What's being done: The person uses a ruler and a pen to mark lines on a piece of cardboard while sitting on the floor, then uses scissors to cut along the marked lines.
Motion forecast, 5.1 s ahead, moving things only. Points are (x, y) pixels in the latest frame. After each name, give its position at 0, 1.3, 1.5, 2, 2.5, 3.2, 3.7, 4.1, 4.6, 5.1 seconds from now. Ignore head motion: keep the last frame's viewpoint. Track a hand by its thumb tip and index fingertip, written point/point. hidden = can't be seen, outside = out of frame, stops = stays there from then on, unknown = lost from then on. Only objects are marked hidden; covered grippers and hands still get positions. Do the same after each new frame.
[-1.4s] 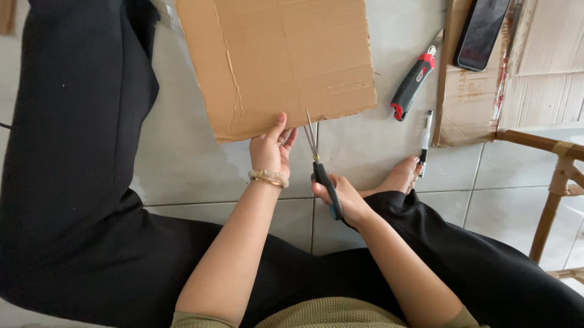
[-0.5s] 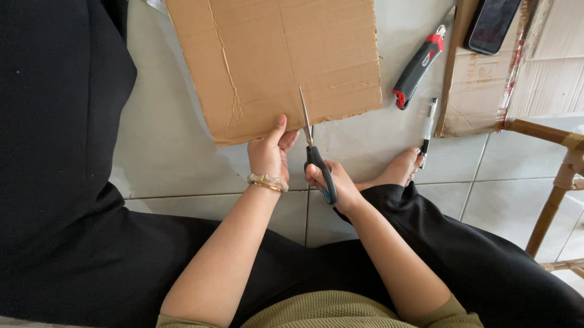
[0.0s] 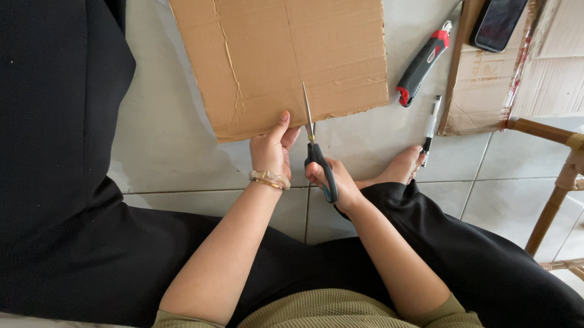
large brown cardboard sheet: (283, 49) (282, 50) (282, 50) (284, 55) (285, 56) (284, 60) (287, 63) (288, 63) (288, 65) (295, 69)
left hand: (290, 113)/(280, 114) (286, 115)/(284, 118) (288, 113)/(284, 116) (290, 127)/(283, 127) (292, 127)/(285, 125) (294, 127)/(284, 123) (297, 132)/(284, 128) (296, 135)/(285, 130) (296, 136)/(284, 130) (303, 149)/(290, 141)

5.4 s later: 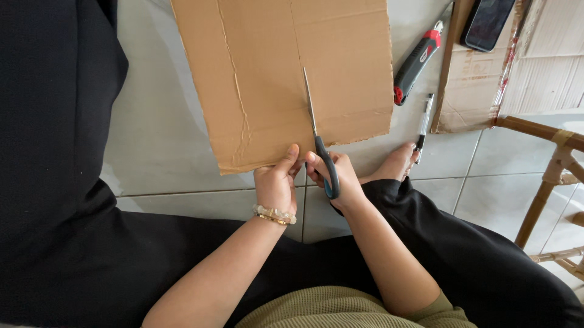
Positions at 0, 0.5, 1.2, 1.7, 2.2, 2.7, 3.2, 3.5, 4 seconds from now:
large brown cardboard sheet: (287, 69) (287, 69) (291, 78) (281, 77) (277, 83) (280, 92) stops
black-handled scissors: (317, 135) (316, 136) (319, 139) (311, 143) (317, 163) (323, 164) stops
left hand: (299, 149)/(289, 142) (299, 151)/(293, 148) (307, 167)/(294, 154) (288, 179)/(280, 170) (204, 69)/(175, 81) (220, 91)/(182, 89) (213, 88)/(191, 82) (212, 83)/(195, 82) (213, 87)/(198, 87)
right hand: (307, 156)/(310, 176) (303, 160)/(310, 180) (308, 163)/(324, 180) (303, 169)/(319, 185) (307, 194)/(320, 205) (317, 193)/(333, 201) stops

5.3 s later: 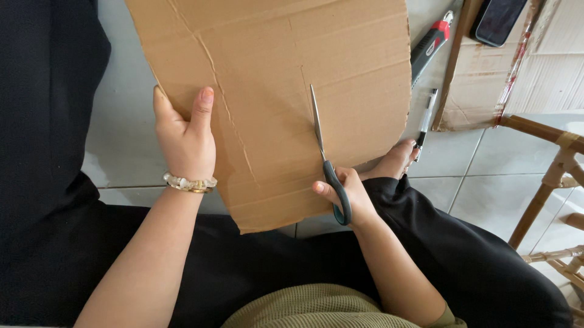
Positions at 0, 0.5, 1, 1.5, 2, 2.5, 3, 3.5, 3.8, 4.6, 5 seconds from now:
large brown cardboard sheet: (281, 80) (285, 81) (284, 82) (286, 84) (286, 86) (300, 86) (293, 86) (300, 86) (299, 84) (287, 81) (282, 79)
black-handled scissors: (325, 158) (325, 158) (324, 157) (323, 159) (325, 160) (327, 160) (331, 158) (334, 154) (335, 153) (331, 168) (334, 169)
left hand: (211, 88)/(187, 77) (210, 85)/(190, 78) (211, 83)/(191, 75) (210, 85)/(193, 79) (210, 96)/(188, 86) (220, 106)/(199, 95) (219, 109)/(200, 97) (233, 117)/(207, 104) (230, 118)/(206, 104) (199, 76)/(172, 76) (184, 98)/(148, 88)
right hand: (313, 187)/(334, 197) (315, 187)/(334, 198) (315, 187)/(337, 199) (312, 192)/(335, 201) (313, 192)/(333, 200) (313, 194)/(335, 201) (316, 192)/(340, 202) (319, 185)/(341, 196) (319, 185)/(341, 196) (315, 202)/(336, 204) (320, 208)/(348, 205)

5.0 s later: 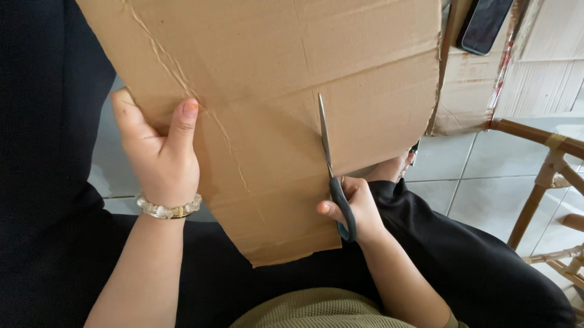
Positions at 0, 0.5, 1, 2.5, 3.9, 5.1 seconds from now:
large brown cardboard sheet: (281, 87) (280, 89) (284, 89) (308, 89) (317, 86) (312, 82)
black-handled scissors: (332, 173) (331, 173) (336, 173) (348, 180) (355, 171) (353, 170)
left hand: (190, 107)/(155, 98) (188, 107)/(158, 100) (199, 123)/(162, 113) (216, 137)/(182, 120) (234, 140)/(206, 132) (232, 140)/(204, 135)
right hand: (320, 211)/(347, 208) (314, 211)/(349, 212) (321, 212)/(351, 208) (339, 224)/(322, 189) (328, 211)/(347, 210) (328, 209)/(352, 214)

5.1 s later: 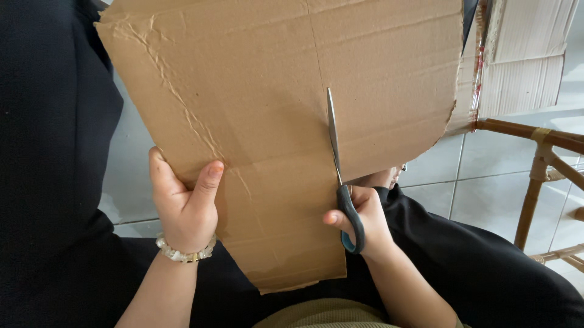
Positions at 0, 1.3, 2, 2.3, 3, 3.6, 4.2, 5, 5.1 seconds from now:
large brown cardboard sheet: (287, 102) (296, 116) (322, 163) (336, 187) (355, 202) (365, 196) (358, 189) (362, 166) (372, 178)
black-handled scissors: (340, 179) (348, 199) (385, 246) (383, 249) (401, 268) (401, 273) (415, 279) (411, 254) (418, 251)
left hand: (220, 159)/(194, 157) (110, 105)/(69, 62) (109, 259)/outside unknown
right hand: (320, 218)/(345, 220) (338, 253)/(365, 236) (378, 321)/(367, 261) (362, 310)/(392, 283) outside/(360, 268) outside/(355, 263) outside/(367, 263) outside/(376, 250) outside/(406, 272)

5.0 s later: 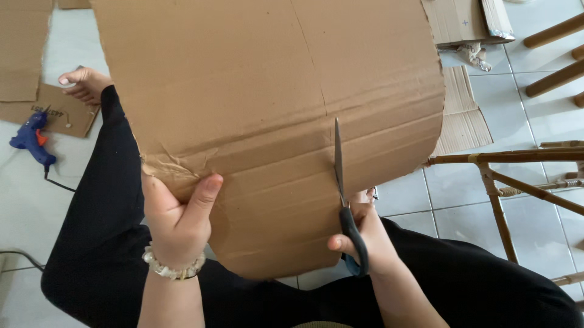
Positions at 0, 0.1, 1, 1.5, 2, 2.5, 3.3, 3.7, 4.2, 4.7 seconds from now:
large brown cardboard sheet: (283, 123) (286, 125) (304, 130) (285, 119) (276, 117) (281, 118) (300, 117) (287, 118) (275, 118) (292, 117)
left hand: (215, 184)/(182, 161) (221, 186)/(183, 151) (194, 180)/(176, 135) (195, 158)/(158, 116) (188, 172)/(141, 125) (175, 170)/(156, 132) (228, 183)/(202, 152) (223, 188)/(185, 151) (216, 189)/(178, 151) (238, 193)/(198, 148)
right hand: (333, 248)/(330, 215) (340, 247)/(356, 232) (330, 241)/(369, 238) (336, 245)/(359, 229) (338, 247)/(355, 233) (324, 248)/(356, 241) (345, 253)/(331, 190) (347, 259)/(343, 222) (333, 246)/(367, 241) (344, 244)/(368, 223)

